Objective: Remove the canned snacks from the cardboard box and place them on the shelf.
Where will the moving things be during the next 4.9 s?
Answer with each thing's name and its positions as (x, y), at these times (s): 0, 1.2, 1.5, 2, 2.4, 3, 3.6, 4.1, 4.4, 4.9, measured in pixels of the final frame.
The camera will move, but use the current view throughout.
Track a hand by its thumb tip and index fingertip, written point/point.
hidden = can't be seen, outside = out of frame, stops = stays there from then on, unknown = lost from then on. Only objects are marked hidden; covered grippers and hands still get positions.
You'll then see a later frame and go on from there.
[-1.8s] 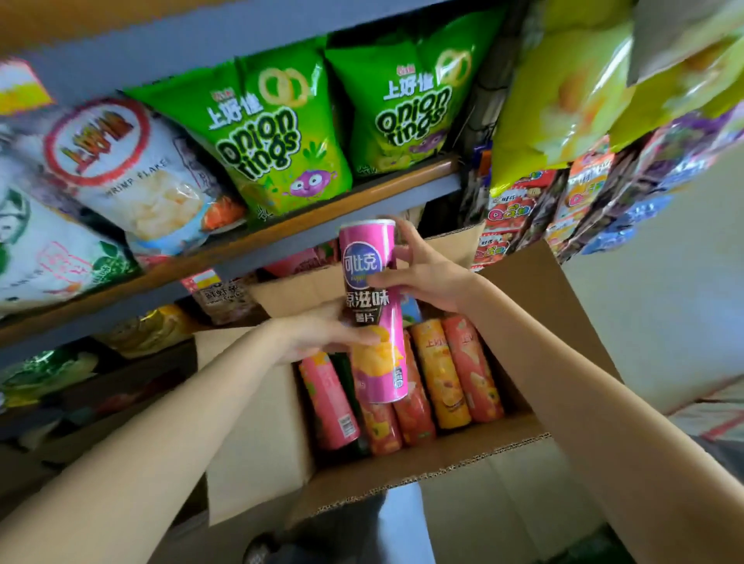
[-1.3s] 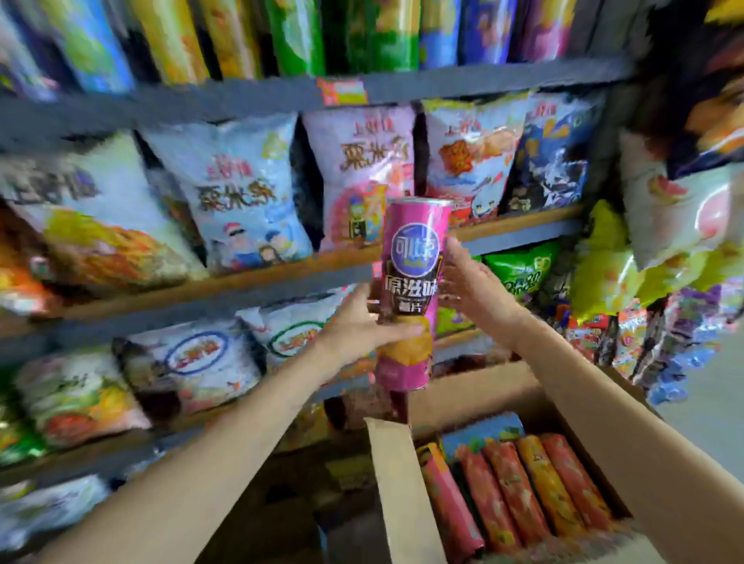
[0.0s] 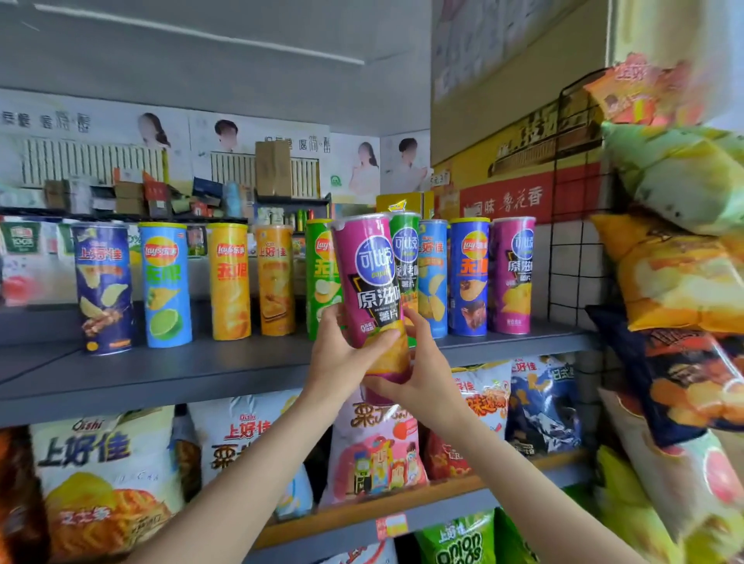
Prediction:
magenta Copico chip can: (374, 305) (561, 237) (564, 257) (555, 274) (552, 276) (538, 275) (517, 269) hidden hidden hidden
left hand: (398, 333)/(360, 303) (529, 316)/(522, 285) (537, 317)/(530, 292) (530, 327)/(531, 301) (526, 324)/(530, 299) (524, 327)/(527, 300) (513, 324)/(514, 304) outside outside outside
right hand: (362, 378)/(396, 304) (548, 276)/(581, 242) (554, 285)/(585, 252) (549, 301)/(579, 258) (547, 302)/(577, 260) (531, 304)/(563, 272) (526, 301)/(534, 290) outside outside outside

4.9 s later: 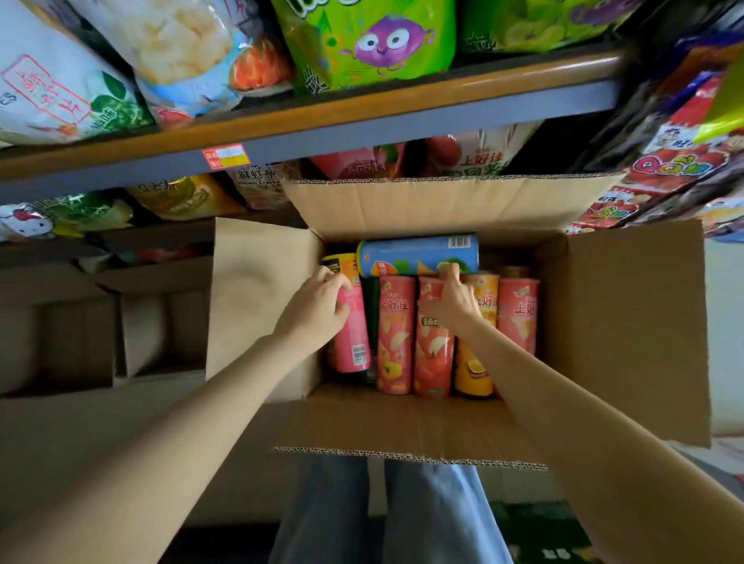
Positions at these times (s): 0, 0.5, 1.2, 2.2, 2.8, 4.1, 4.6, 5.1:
pink Oishi chip can: (517, 326) (517, 326) (517, 326) (517, 326) (517, 326) (517, 326) (516, 341) (507, 346)
right hand: (425, 304)/(441, 273) (396, 299)/(408, 291) unknown

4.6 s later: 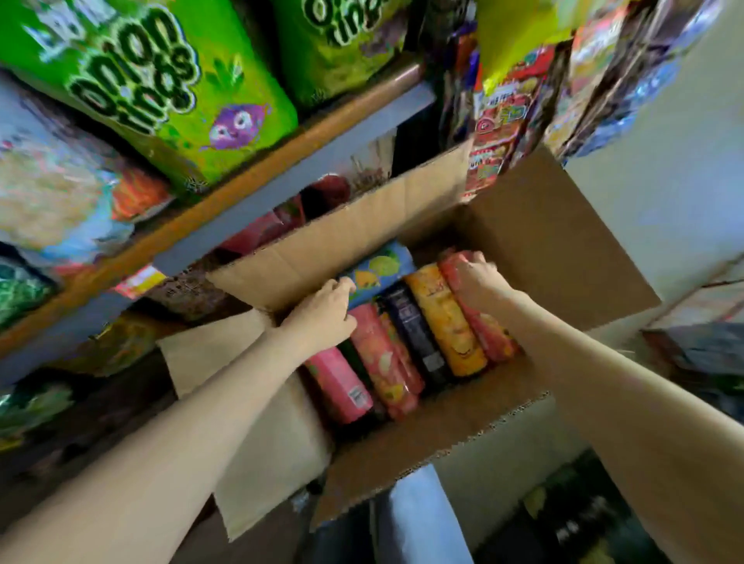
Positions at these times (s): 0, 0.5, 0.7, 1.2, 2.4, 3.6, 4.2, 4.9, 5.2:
pink Oishi chip can: (479, 308) (476, 316) (477, 313) (298, 320) hidden hidden hidden hidden hidden
left hand: (347, 315)/(349, 290) (369, 318)/(371, 300) (370, 309)/(372, 291) (342, 327)/(320, 291) unknown
right hand: (455, 286)/(447, 263) (447, 274)/(458, 252) (444, 264)/(458, 260) (274, 211)/(346, 189) unknown

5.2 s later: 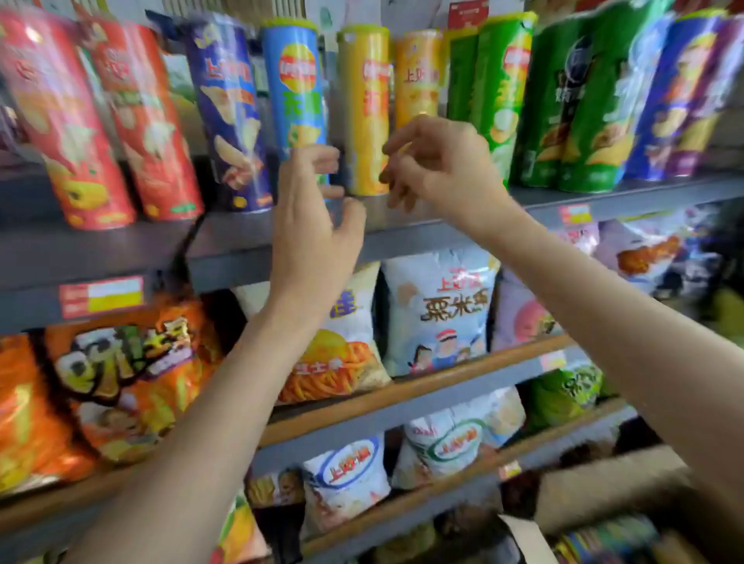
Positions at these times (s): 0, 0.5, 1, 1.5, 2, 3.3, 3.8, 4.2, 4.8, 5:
pink Oishi chip can: outside outside outside (648, 548) (585, 560) (296, 146) (113, 120) outside (43, 134) (43, 134)
pink Lay's can with yellow lid: outside outside outside outside outside (460, 114) (316, 84) (178, 89) (113, 111) (103, 81)
left hand: (349, 198)/(338, 156) (617, 499)/(599, 472) outside/(592, 563) (681, 556)/(640, 555) outside/(578, 562) (380, 165)/(307, 133) (156, 137)/(124, 95) (29, 147)/outside (12, 110)/outside (151, 131)/(66, 23)
right hand: (398, 164)/(389, 157) (686, 501)/(675, 495) outside (637, 529)/(643, 552) outside (423, 133)/(411, 99) (279, 98)/(287, 63) (155, 108)/(178, 72) (96, 115)/(130, 88) (103, 90)/(145, 78)

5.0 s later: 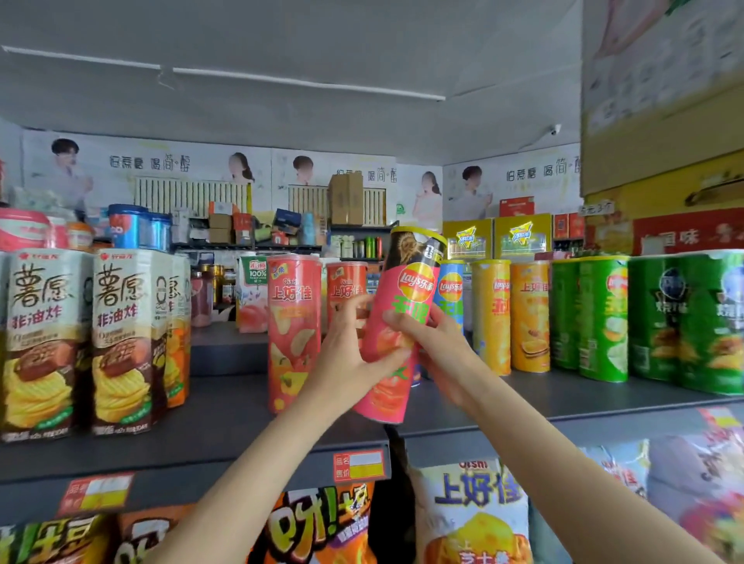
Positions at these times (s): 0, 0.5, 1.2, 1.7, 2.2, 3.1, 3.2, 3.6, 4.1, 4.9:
pink Lay's can with yellow lid: (399, 324) (630, 332) outside outside (352, 317) (248, 328) stops
left hand: (411, 349)/(381, 293) (662, 362)/(614, 310) outside outside/(726, 321) (397, 359)/(336, 331) (257, 371)/(231, 356) (256, 368)/(227, 353) (433, 398)/(435, 367) outside outside
right hand: (380, 321)/(389, 307) (613, 335)/(614, 313) outside outside (405, 343)/(406, 309) (327, 342)/(338, 315) (329, 343)/(340, 317) (463, 366)/(464, 335) outside outside

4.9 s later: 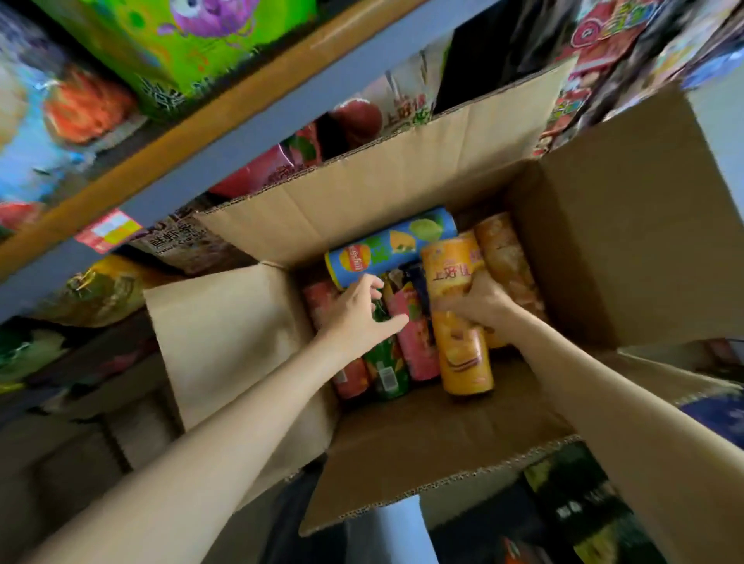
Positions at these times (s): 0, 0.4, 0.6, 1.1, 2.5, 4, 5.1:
yellow Oishi chip can: (457, 316) (352, 304) (366, 301) (391, 294) hidden hidden hidden
yellow Oishi chip can: (488, 291) (488, 291) (488, 291) (487, 313) hidden hidden hidden
left hand: (407, 317)/(383, 289) (387, 305)/(358, 273) (397, 306)/(377, 277) (414, 303)/(397, 273) unknown
right hand: (433, 303)/(462, 281) (426, 225)/(423, 243) (461, 252)/(470, 229) (463, 264)/(483, 251) unknown

